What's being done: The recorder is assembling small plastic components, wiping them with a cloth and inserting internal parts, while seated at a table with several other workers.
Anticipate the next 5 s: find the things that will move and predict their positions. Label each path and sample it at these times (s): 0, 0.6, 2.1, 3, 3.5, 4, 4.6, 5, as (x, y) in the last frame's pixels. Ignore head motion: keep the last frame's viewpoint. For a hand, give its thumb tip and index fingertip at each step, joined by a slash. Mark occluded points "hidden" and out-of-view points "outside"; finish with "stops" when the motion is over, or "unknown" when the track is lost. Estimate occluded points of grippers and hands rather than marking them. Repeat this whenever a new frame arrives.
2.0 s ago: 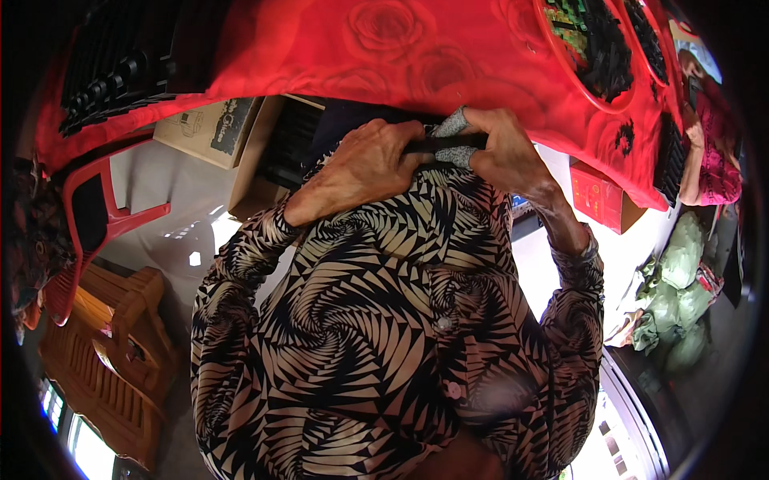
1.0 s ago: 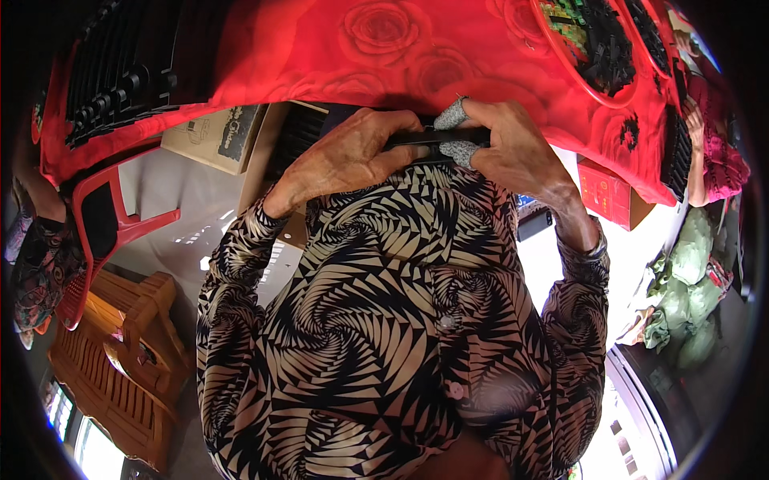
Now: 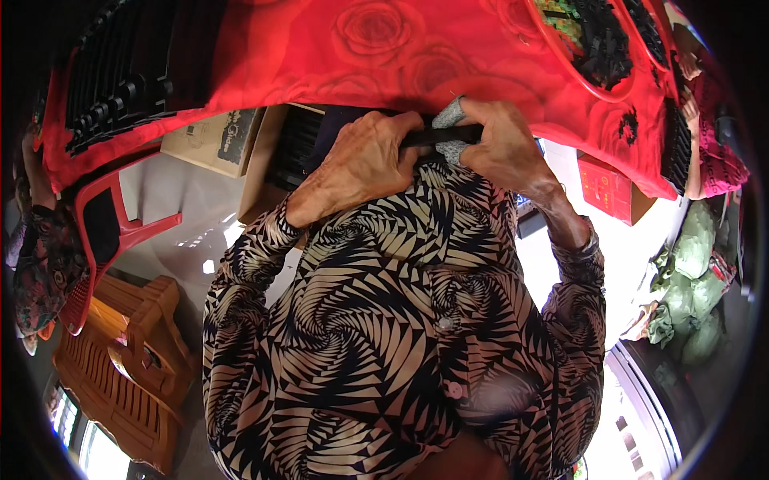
long black plastic bracket: (435, 136) (436, 93) (430, 102) (446, 101) (417, 67) (420, 62) (429, 71) (425, 78)
left hand: (408, 150)/(415, 136) (379, 108)/(356, 43) (400, 112)/(405, 83) (384, 72)/(388, 52) (354, 14)/(377, 11) (403, 61)/(433, 65) (412, 63)/(438, 116) (405, 69)/(437, 111)
right hand: (467, 148)/(460, 135) (509, 123)/(493, 93) (465, 132)/(454, 97) (511, 129)/(487, 69) (452, 134)/(443, 76) (439, 123)/(454, 62) (430, 115)/(450, 52) (431, 122)/(444, 61)

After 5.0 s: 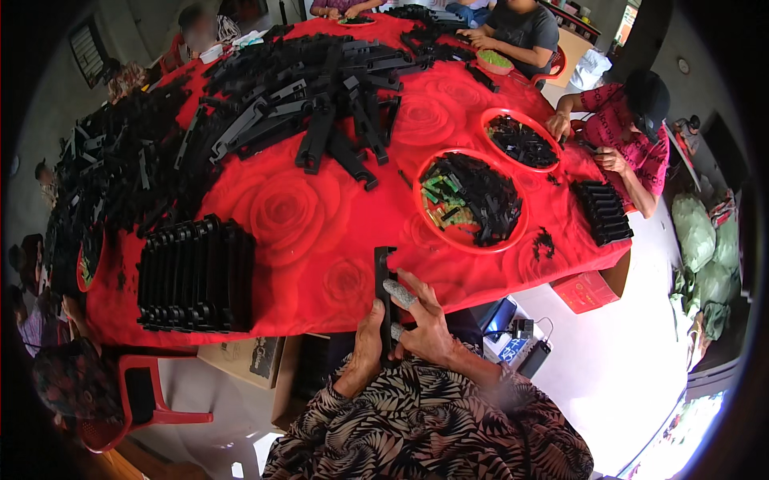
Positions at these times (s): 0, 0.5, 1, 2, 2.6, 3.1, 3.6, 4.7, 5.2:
long black plastic bracket: (383, 300) (398, 288) (399, 287) (307, 376) hidden hidden hidden hidden hidden
left hand: (370, 298)/(399, 317) (388, 292)/(412, 310) (389, 292)/(415, 310) (321, 382)/(308, 381) (314, 405)/(320, 410) (323, 408)/(326, 411) (314, 412)/(312, 413) (360, 271)/(364, 258) (352, 182)/(370, 170)
right hand: (395, 326)/(388, 286) (406, 313)/(403, 279) (404, 312)/(404, 279) (411, 286)/(402, 274) (413, 287)/(402, 279) (411, 289)/(398, 282) (410, 308)/(399, 293) stops

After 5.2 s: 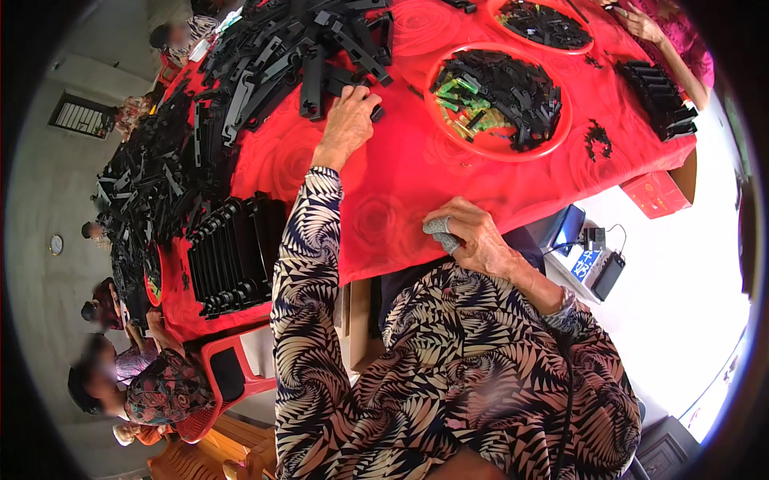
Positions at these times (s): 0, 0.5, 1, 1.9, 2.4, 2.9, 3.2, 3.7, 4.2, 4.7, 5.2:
long black plastic bracket: (352, 89) (377, 107) (368, 218) (402, 233) (385, 206) (391, 214) (395, 208) (394, 203) (395, 203) (387, 211) (404, 213)
long black plastic bracket: hidden hidden (336, 128) (324, 149) stops
small yellow-green insert: hidden hidden hidden hidden hidden hidden hidden (405, 205) (405, 207) (406, 209) (423, 210)
left hand: (363, 117)/(378, 99) (371, 99)/(365, 85) (325, 165)/(336, 167) (403, 231)/(416, 223) (383, 203)/(402, 194) (390, 208)/(412, 202) (394, 211)/(415, 206) (390, 211)/(412, 209) (392, 211)/(410, 206) (393, 212)/(411, 211) (401, 208)/(420, 212)
right hand: (446, 240)/(434, 228) (444, 247)/(436, 235) (465, 205)/(460, 187) (479, 123)/(461, 114) (506, 137)/(498, 130) (524, 133)/(514, 124) (520, 137)/(509, 119) (417, 192)/(396, 170) (422, 202)/(397, 181) (433, 217)/(404, 192) (458, 226)/(429, 201)

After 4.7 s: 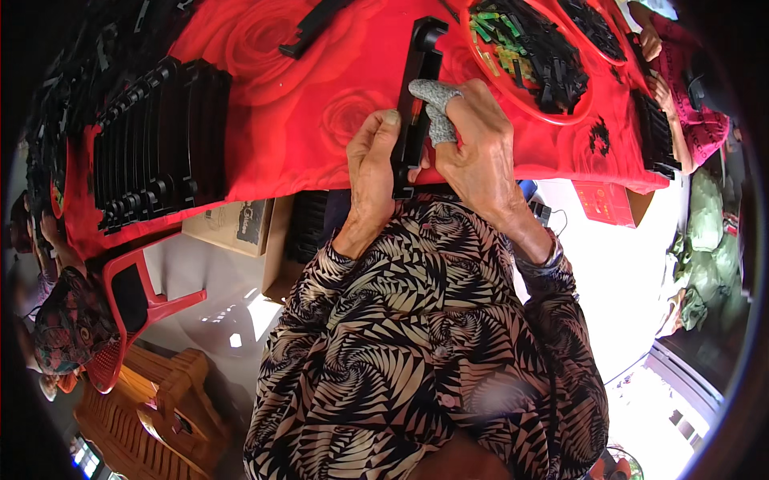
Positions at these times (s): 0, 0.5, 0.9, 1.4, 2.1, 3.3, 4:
long black plastic bracket: (415, 108) (430, 118) (431, 162) (415, 144) (418, 141) (382, 100) (361, 112)
small yellow-green insert: (417, 115) (428, 124) hidden hidden hidden hidden (361, 110)
left hand: (391, 115)/(411, 120) (404, 113)/(421, 126) (426, 141)/(425, 163) (408, 120)/(407, 141) (401, 149)/(394, 135) (334, 123)/(370, 112) (356, 134)/(379, 101)
right hand: (445, 137)/(427, 95) (465, 157)/(451, 117) (476, 165)/(452, 126) (441, 182)/(422, 153) (444, 178)/(427, 155) (538, 86)/(531, 62) (530, 80)/(517, 57)

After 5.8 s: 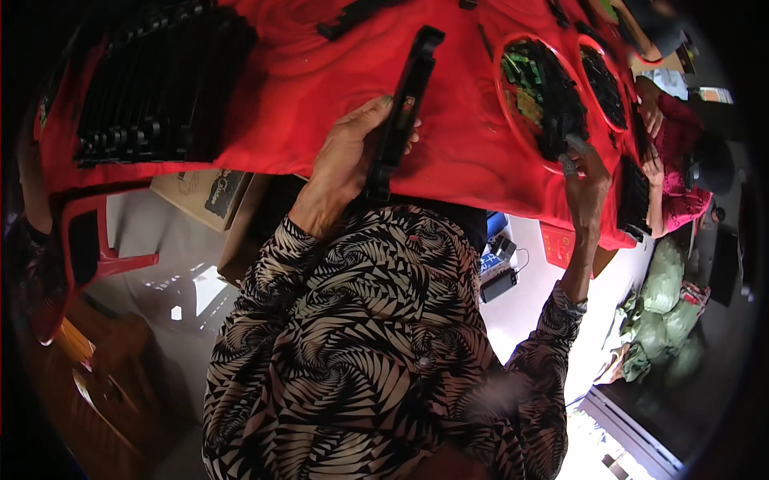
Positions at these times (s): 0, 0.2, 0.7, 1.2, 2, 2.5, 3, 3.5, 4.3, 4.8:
long black plastic bracket: (402, 113) (410, 124) (409, 161) (390, 203) (382, 207) (380, 208) (382, 204) (389, 185) (391, 183) (398, 183)
small yellow-green insert: (407, 107) (413, 122) (414, 159) hidden hidden hidden hidden hidden hidden hidden
small black plastic strip: hidden (532, 146) (427, 168) (406, 200) (390, 209) (387, 211) (387, 209) hidden hidden (407, 183)
left hand: (379, 100)/(405, 105) (388, 105)/(415, 115) (405, 141)/(421, 153) (377, 197)/(396, 209) (372, 194)/(390, 204) (371, 193)/(389, 204) (380, 194)/(394, 206) (381, 214)/(381, 199) (376, 201)/(374, 194) (382, 199)/(376, 201)
right hand: (565, 156)/(568, 140) (559, 156)/(566, 121) (463, 159)/(442, 111) (433, 185)/(413, 139) (423, 194)/(394, 152) (417, 199)/(397, 147) (418, 206)/(403, 141) (411, 208)/(401, 149) (400, 207)/(405, 172) (435, 172)/(446, 144)

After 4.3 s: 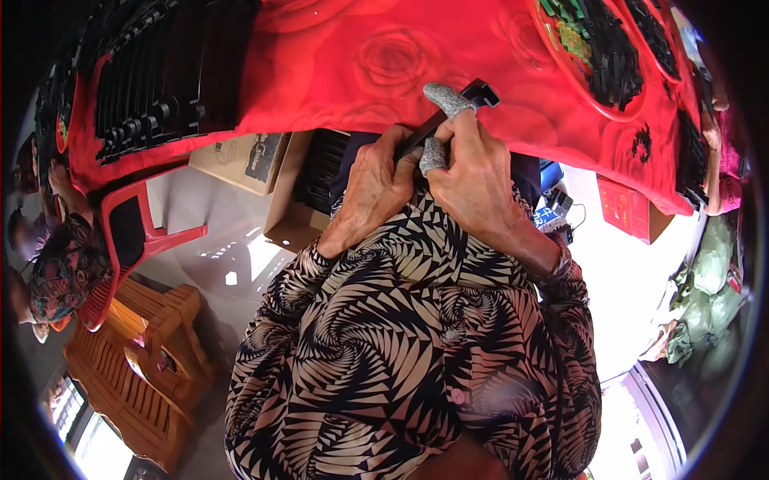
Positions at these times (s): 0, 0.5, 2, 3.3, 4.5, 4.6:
long black plastic bracket: (427, 130) (434, 129) (431, 130) (425, 133) (455, 117) (436, 112)
small black plastic strip: hidden (444, 129) hidden hidden (457, 118) hidden
left hand: (412, 151)/(410, 143) (418, 148)/(413, 151) (410, 161)/(411, 149) (421, 150)/(411, 144) (392, 129)/(408, 122) (368, 110)/(382, 105)
right hand: (438, 155)/(439, 116) (474, 115)/(483, 82) (459, 135)/(455, 88) (459, 133)/(445, 109) (502, 63)/(499, 47) (487, 95)/(488, 72)

